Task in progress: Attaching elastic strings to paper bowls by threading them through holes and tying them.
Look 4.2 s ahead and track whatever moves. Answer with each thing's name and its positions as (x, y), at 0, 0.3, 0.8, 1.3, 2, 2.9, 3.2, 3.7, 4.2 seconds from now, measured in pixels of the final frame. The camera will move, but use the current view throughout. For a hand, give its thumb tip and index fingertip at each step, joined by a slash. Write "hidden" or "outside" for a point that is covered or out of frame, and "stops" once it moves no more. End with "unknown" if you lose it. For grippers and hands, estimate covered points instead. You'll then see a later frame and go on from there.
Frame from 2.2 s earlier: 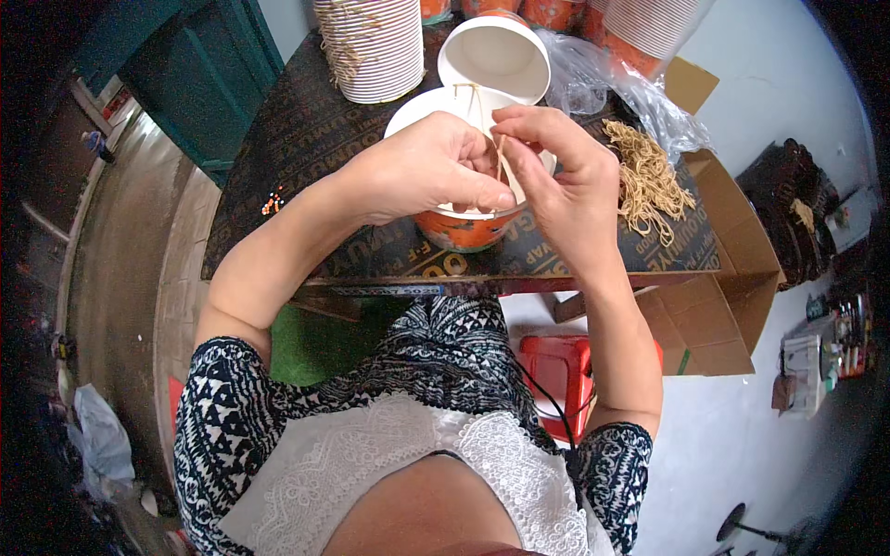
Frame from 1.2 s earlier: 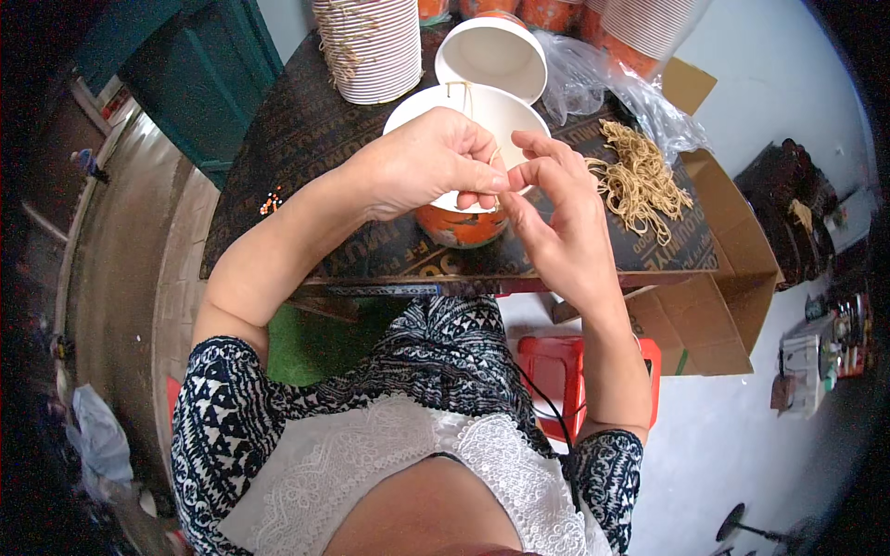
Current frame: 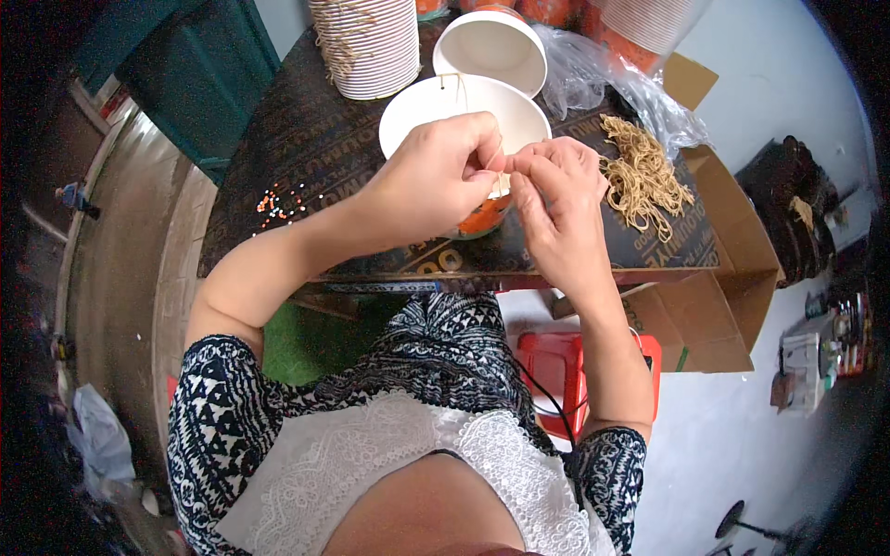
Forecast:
left hand: (494, 183)/(488, 175) (493, 175)/(486, 169) (497, 159)/(493, 167) (486, 141)/(479, 151) (485, 188)/(481, 185) (503, 194)/(502, 187) (478, 195)/(490, 190) (494, 210)/(499, 199) (457, 215)/(457, 222)
right hand: (517, 180)/(510, 171) (511, 186)/(507, 176) (523, 195)/(532, 187) (527, 225)/(531, 215) (518, 194)/(516, 191) (517, 211)/(520, 205) (520, 207)/(516, 205) (515, 210)/(514, 209) (548, 192)/(552, 192)

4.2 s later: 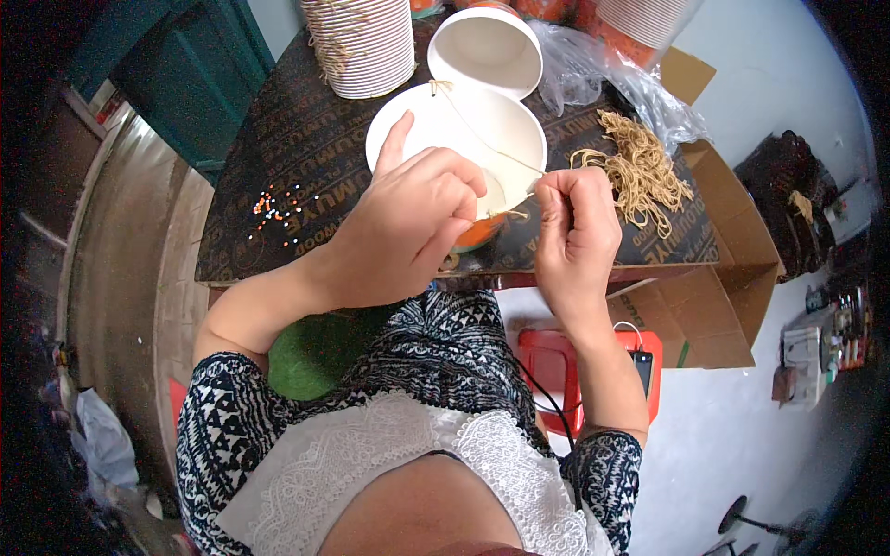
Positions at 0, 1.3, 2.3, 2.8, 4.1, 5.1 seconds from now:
orange and white paper bowl: (458, 156) (389, 140) outside outside outside outside
orange and white paper bowl: (484, 49) (484, 49) (484, 49) (484, 49) (480, 76) (458, 75)
tan elastic string: (509, 158) (388, 220) hidden hidden hidden hidden
left hand: (453, 215)/(453, 221) (320, 99)/(306, 112) outside outside (430, 54)/(426, 49) (402, 61)/(411, 67)
right hand: (546, 190)/(549, 189) (590, 195)/(581, 191) (570, 227)/(564, 221) (567, 223)/(561, 220) (530, 95)/(540, 93) (585, 79)/(555, 98)

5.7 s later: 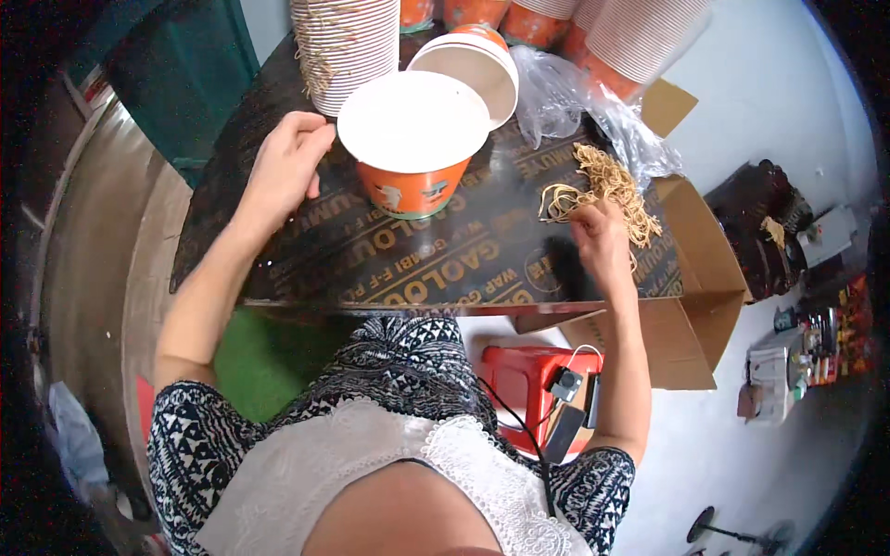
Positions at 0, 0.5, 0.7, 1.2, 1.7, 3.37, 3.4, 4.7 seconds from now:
tan elastic string: hidden hidden hidden (551, 222) (525, 259) (368, 404) (341, 425) (393, 309)
left hand: (325, 124)/(326, 126) (465, 286)/(462, 286) (484, 288)/(480, 287) (538, 226)/(532, 245) (494, 222)/(491, 222) (244, 427)/(259, 441) (215, 438)/(239, 455) (383, 295)/(367, 287)
right hand: (576, 224)/(575, 216) (552, 203)/(561, 202) (565, 196)/(569, 199) (539, 256)/(540, 245) (559, 241)/(556, 220) (527, 250)/(546, 203) (528, 250)/(547, 203) (402, 288)/(393, 290)

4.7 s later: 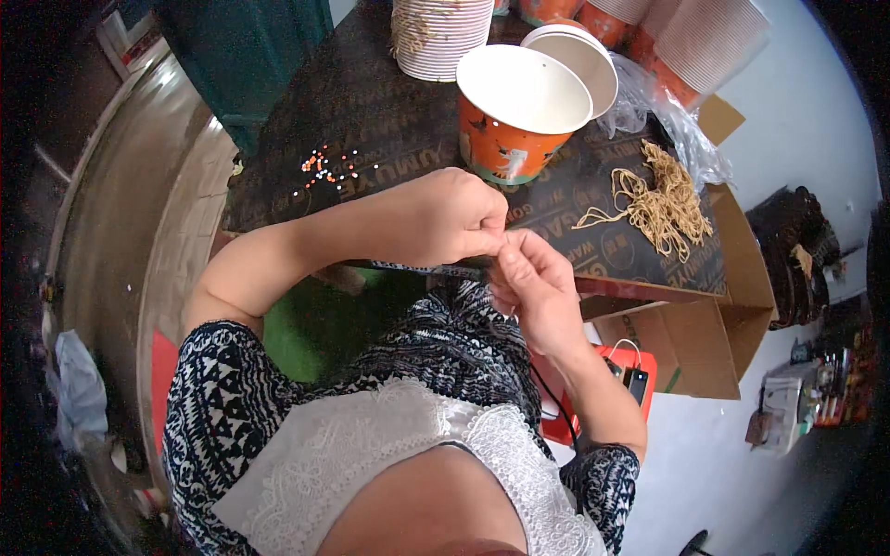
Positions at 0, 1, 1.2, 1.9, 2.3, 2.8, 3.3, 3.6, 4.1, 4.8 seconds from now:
orange and white paper bowl: (519, 111) (509, 155) (507, 156) (506, 155) (507, 155) (506, 154) (505, 157) (504, 157) (504, 159) (497, 155)
tan elastic string: (496, 264) (559, 222) (552, 216) (551, 209) (550, 208) (578, 197) (589, 174) (581, 173) (579, 176) (557, 184)
left hand: (492, 249)/(475, 243) (530, 176)/(532, 173) (537, 180)/(539, 180) (541, 202)/(531, 203) (558, 180)/(544, 184) (568, 203)/(560, 205) (566, 196)/(564, 188) (564, 200)/(561, 186) (564, 193)/(554, 180) (543, 193)/(547, 182)
right hand: (506, 246)/(495, 249) (557, 230)/(558, 243) (552, 224)/(554, 236) (545, 215)/(548, 223) (548, 216)/(540, 222) (589, 196)/(579, 207) (590, 207)/(591, 183) (578, 202)/(577, 180) (569, 210)/(577, 201) (566, 201)/(568, 191)

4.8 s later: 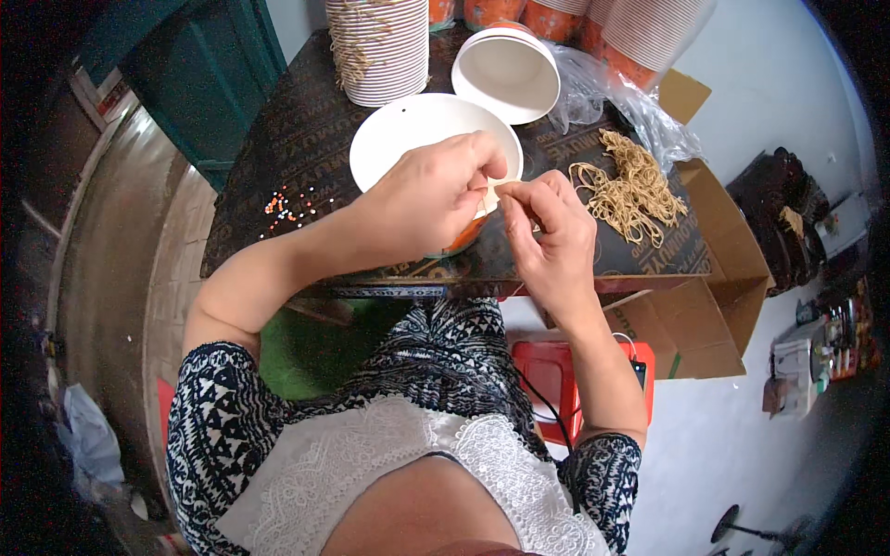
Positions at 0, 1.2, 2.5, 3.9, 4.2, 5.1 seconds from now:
orange and white paper bowl: (435, 170) (440, 163) (450, 166) (475, 158) (438, 161) (445, 165)
tan elastic string: (495, 188) (496, 189) (507, 219) (575, 194) (539, 172) (519, 173)
left hand: (482, 199)/(484, 187) (469, 174)/(462, 175) (488, 213)/(486, 206) (407, 183)/(409, 171) (502, 204)/(517, 174) (472, 291)/(466, 286)
right hand: (508, 203)/(507, 192) (505, 245)/(502, 221) (518, 212)/(499, 221) (598, 271)/(574, 282) (596, 218)/(564, 235) (489, 298)/(490, 270)

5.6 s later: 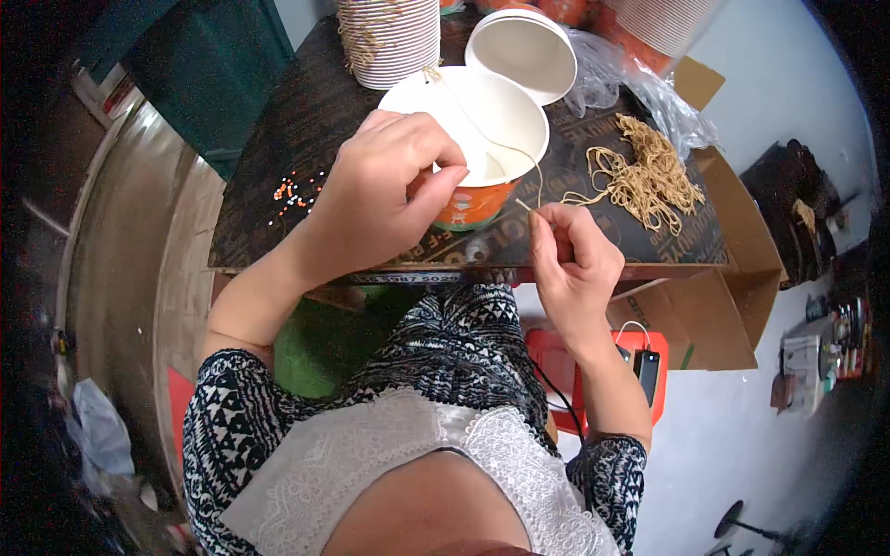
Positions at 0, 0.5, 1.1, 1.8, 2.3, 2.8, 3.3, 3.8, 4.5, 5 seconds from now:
orange and white paper bowl: (464, 143) (467, 147) (462, 145) (465, 156) (484, 155) (482, 153) (474, 161) (469, 162) (477, 157) (479, 156)
tan elastic string: (527, 156) (524, 157) (529, 160) (539, 162) (513, 183) (521, 173) (529, 164) (520, 180) (533, 186) (532, 186)
left hand: (459, 172)/(448, 168) (471, 146)/(461, 146) (498, 184)/(498, 188) (510, 173)/(496, 180) (496, 188)/(502, 178) (504, 200)/(530, 176) (530, 204)/(532, 193) (526, 199)/(521, 191) (515, 197)/(512, 188) (515, 196)/(510, 187)
right hand: (534, 224)/(538, 224) (519, 217)/(527, 218) (512, 200)/(521, 200) (520, 215)/(524, 204) (533, 190)/(546, 180) (523, 196)/(508, 149) (557, 199)/(558, 187) (536, 218)/(538, 207) (536, 199)/(532, 182) (538, 200)/(536, 189)

